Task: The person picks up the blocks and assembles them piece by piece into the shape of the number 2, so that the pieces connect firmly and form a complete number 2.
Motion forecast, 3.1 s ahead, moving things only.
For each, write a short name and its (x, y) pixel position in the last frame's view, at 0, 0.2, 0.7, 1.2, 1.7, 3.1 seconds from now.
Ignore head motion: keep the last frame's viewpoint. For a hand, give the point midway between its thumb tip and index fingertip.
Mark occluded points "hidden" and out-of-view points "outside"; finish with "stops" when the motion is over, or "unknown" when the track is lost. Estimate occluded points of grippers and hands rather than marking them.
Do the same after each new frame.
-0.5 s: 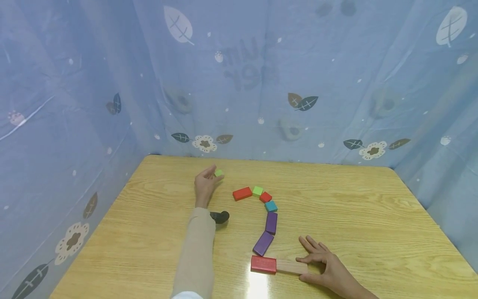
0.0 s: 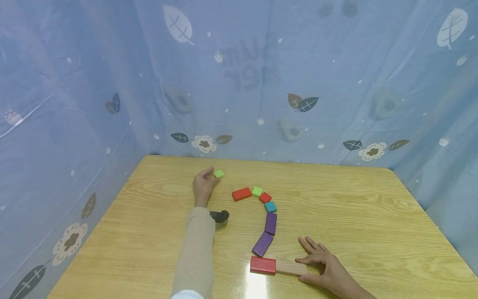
small light green cube block: (219, 174) (218, 174) (217, 170) (207, 160) (212, 170) (228, 200)
left hand: (217, 173) (217, 174) (217, 171) (206, 160) (211, 171) (230, 203)

